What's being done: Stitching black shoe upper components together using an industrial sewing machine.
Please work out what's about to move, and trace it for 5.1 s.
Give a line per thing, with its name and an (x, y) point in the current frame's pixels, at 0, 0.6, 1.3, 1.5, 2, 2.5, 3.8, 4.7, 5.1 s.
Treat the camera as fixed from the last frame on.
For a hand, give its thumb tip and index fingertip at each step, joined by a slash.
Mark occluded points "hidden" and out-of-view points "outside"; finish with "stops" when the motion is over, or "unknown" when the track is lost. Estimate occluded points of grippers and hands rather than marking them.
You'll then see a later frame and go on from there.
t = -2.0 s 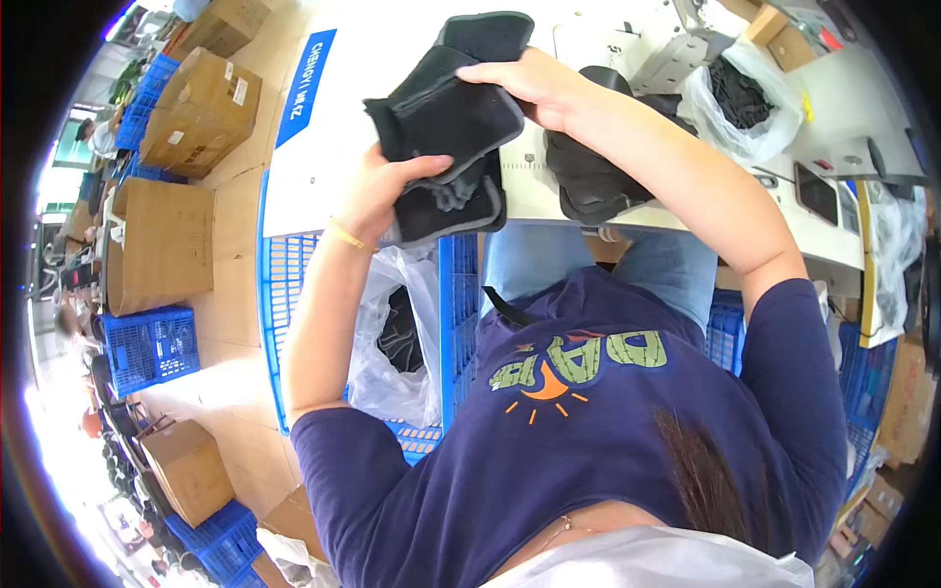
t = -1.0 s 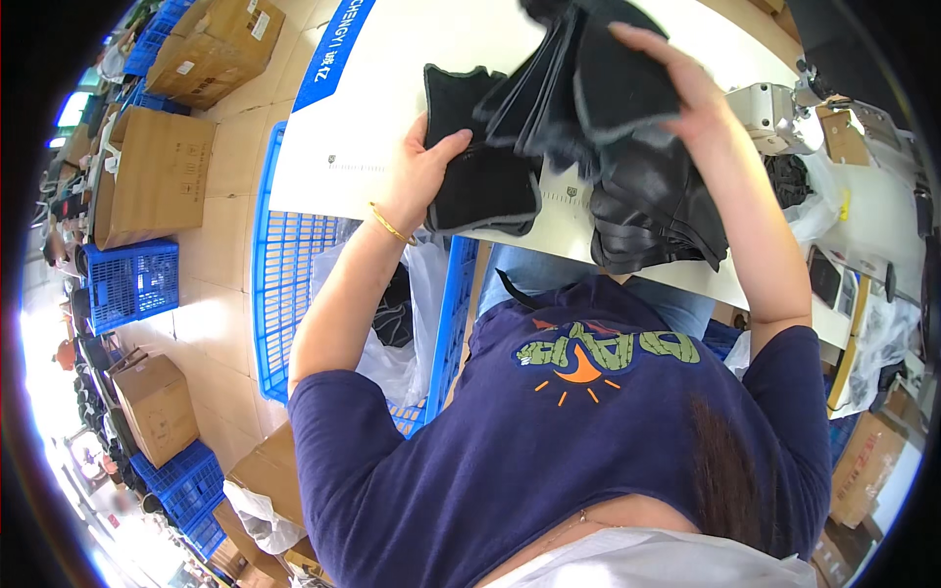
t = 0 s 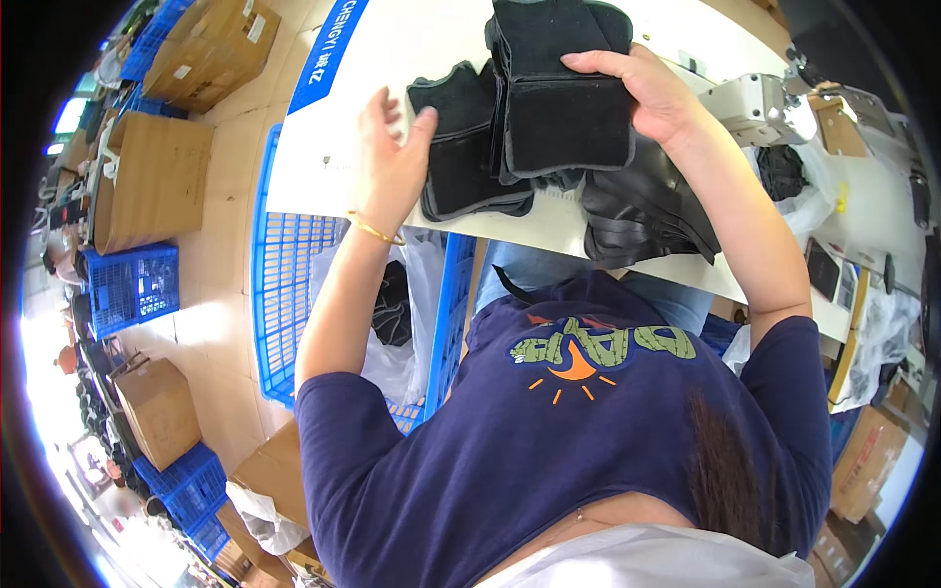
thick stack of black shoe uppers: (563, 85) (571, 122) (570, 166) (534, 156) (467, 135) (524, 275) (679, 177) hidden hidden
small stack of black shoe uppers: (459, 144) (459, 144) (459, 144) (459, 144) (459, 144) (459, 144) (482, 120) (707, 179) (718, 179)
black shoe upper with gray edging: hidden (575, 119) (693, 144) (788, 246) hidden hidden hidden hidden hidden
left hand: (423, 114)/(383, 90) (519, 85)/(566, 84) (539, 123)/(581, 117) (506, 140)/(537, 125) (407, 157)/(446, 128) (614, 212)/(629, 251) (481, 122)/(457, 110) (672, 207)/(704, 197) (678, 131)/(680, 84)
right hand: (570, 58)/(555, 53) (587, 82)/(609, 27) (749, 148)/(762, 131) (837, 218)/(848, 183) (705, 133)/(705, 112) (665, 192)/(622, 197) (500, 196)/(522, 143) (761, 226)/(772, 193) (753, 197)/(808, 170)

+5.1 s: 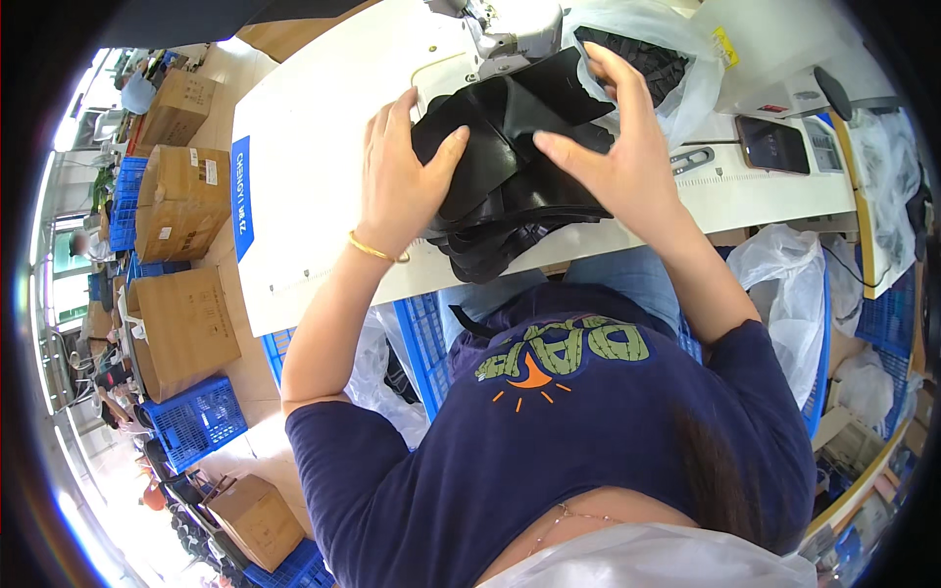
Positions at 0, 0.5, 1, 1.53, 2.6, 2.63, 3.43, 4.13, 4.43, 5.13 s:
small stack of black shoe uppers: (507, 147) (519, 166) (504, 172) (525, 166) (522, 152) stops
black leather shoe upper: hidden hidden hidden (528, 147) (462, 152) (457, 153) (496, 157) (484, 152) (521, 142) (517, 150)
small black webbing tab: hidden hidden hidden hidden hidden hidden (502, 162) (490, 163) (522, 159) (514, 164)
left hand: (453, 130)/(424, 91) (490, 132)/(477, 106) (463, 146)/(441, 120) (499, 212)/(486, 140) (386, 126)/(387, 144) (383, 126)/(386, 138) (473, 155)/(477, 145) (475, 174)/(457, 132) (506, 172)/(489, 138) (485, 156)/(481, 132)
right hand: (553, 135)/(592, 52) (603, 156)/(623, 96) (537, 205)/(520, 156) (619, 71)/(620, 63) (495, 179)/(487, 176) (495, 178)/(486, 176) (527, 149)/(523, 162) (575, 187)/(550, 177) (542, 168)/(545, 120) (538, 167)/(542, 134)

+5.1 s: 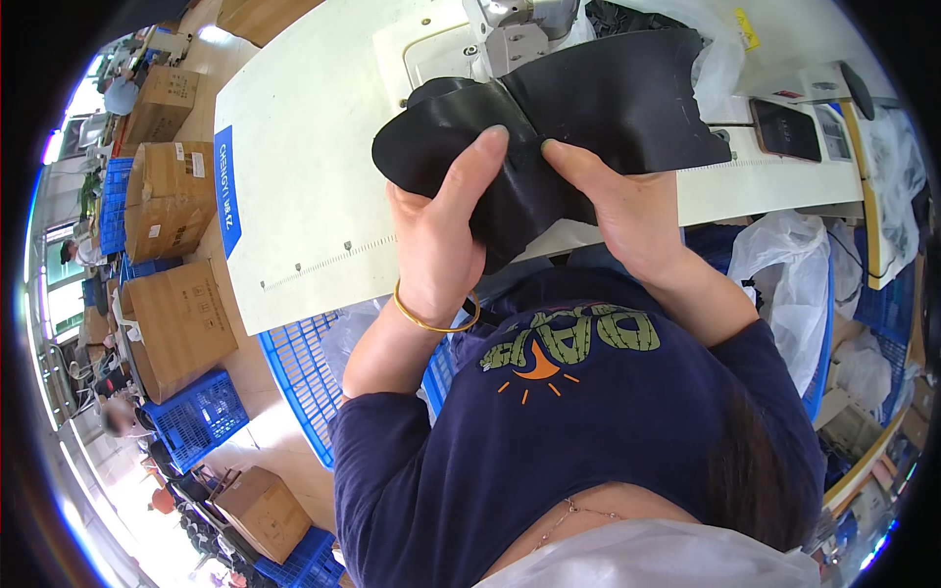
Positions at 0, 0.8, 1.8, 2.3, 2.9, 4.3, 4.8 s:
black leather shoe upper: (529, 132) (534, 126) (520, 110) (508, 13) (510, 4) (527, 75) (509, 88)
small black webbing tab: (526, 148) (526, 146) (520, 130) (495, 18) outside (506, 85) (512, 95)
left hand: (494, 139)/(488, 111) (500, 131)/(483, 102) (508, 129)/(487, 93) (478, 24)/(470, 6) outside (480, 94)/(492, 65) (496, 105)/(488, 70)
right hand: (554, 151)/(558, 114) (555, 148)/(556, 106) (607, 93)/(592, 84) outside/(586, 15) outside (591, 63)/(578, 62) (559, 97)/(552, 92)

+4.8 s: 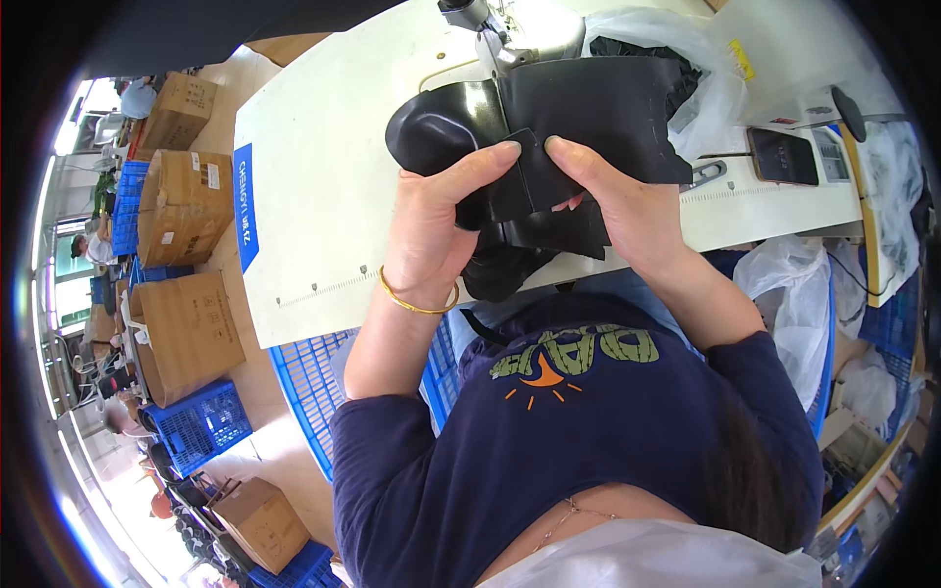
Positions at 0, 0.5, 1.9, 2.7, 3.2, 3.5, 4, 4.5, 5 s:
black leather shoe upper: (518, 132) (511, 135) (509, 135) (513, 36) (506, 38) (506, 36) (503, 45) (360, 177) (356, 200)
small black webbing tab: (520, 140) (524, 143) (520, 142) (499, 36) (496, 37) hidden hidden hidden (361, 198)
left hand: (506, 149)/(499, 116) (514, 152)/(494, 116) (499, 144)/(487, 112) (477, 38)/(477, 31) (477, 38)/(476, 29) (474, 35)/(474, 26) (412, 32)/(437, 18) (338, 168)/(333, 163) (499, 146)/(452, 118)
right hand: (561, 143)/(556, 137) (556, 139)/(551, 123) (617, 125)/(585, 124) (591, 32)/(566, 42) (589, 32)/(564, 42) (587, 30)/(564, 41) (592, 31)/(574, 51) (639, 67)/(640, 73) (639, 72)/(645, 67)

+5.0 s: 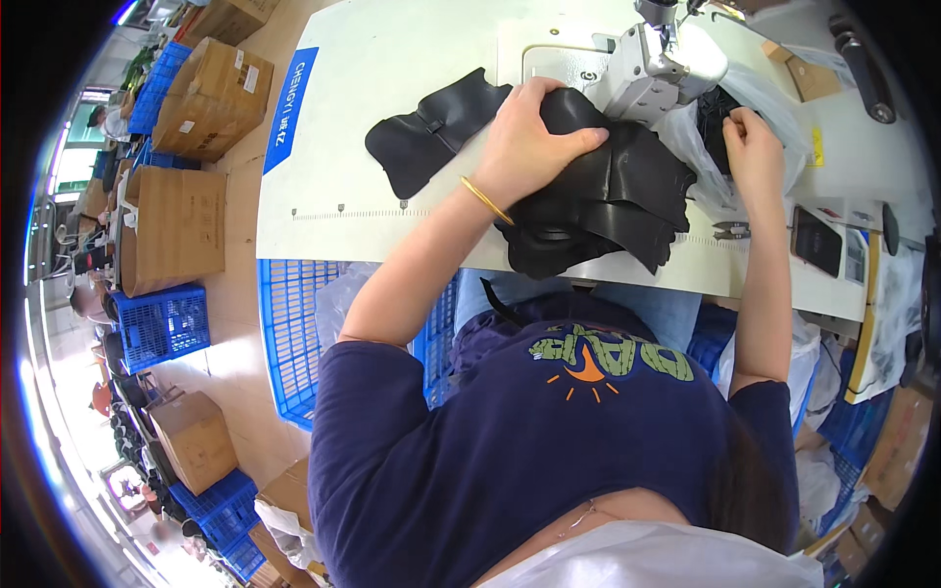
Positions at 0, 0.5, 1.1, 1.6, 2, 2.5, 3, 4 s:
black leather shoe upper: (606, 165) (601, 157) (582, 169) (585, 149) (618, 170) (623, 170) (624, 173) (660, 67)
small black webbing tab: hidden (737, 127) (586, 161) (596, 144) (637, 185) (641, 180) (647, 184) (659, 54)
left hand: (594, 134)/(555, 90) (544, 107)/(535, 105) (555, 126)/(557, 131) (584, 138)/(579, 121) (620, 183)/(614, 151) (610, 164)/(612, 144) (625, 187)/(622, 155) (642, 54)/(640, 40)
right hand: (727, 121)/(733, 120) (739, 120)/(742, 115) (608, 158)/(600, 154) (635, 205)/(635, 215) (649, 198)/(650, 182) (646, 194)/(648, 175) (648, 198)/(649, 184) (733, 79)/(709, 83)

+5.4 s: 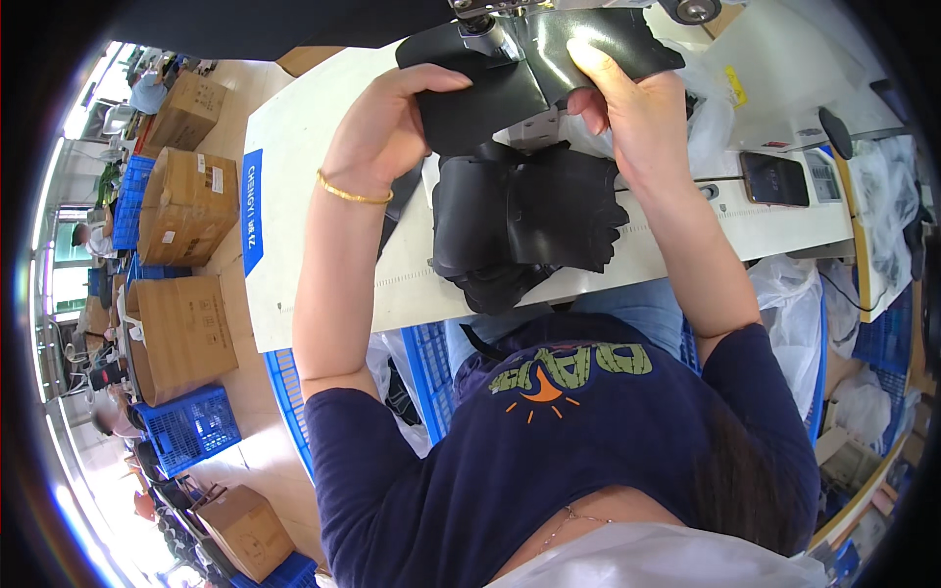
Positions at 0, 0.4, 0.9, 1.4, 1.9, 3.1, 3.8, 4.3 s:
black leather shoe upper: (532, 71) (532, 144) (517, 166) (515, 168) (515, 171) (517, 76) (514, 73) (516, 67)
small black webbing tab: hidden (516, 154) (527, 169) (520, 170) (524, 175) (509, 63) hidden hidden
left hand: (453, 71)/(470, 64) (491, 159)/(495, 133) (508, 173)/(499, 143) (496, 166)/(484, 141) (503, 180)/(498, 150) (492, 62)/(490, 51) stops
right hand: (580, 51)/(572, 69) (572, 148)/(566, 134) (553, 169)/(548, 147) (543, 173)/(541, 150) (542, 182)/(540, 157) (585, 61)/(570, 64) stops

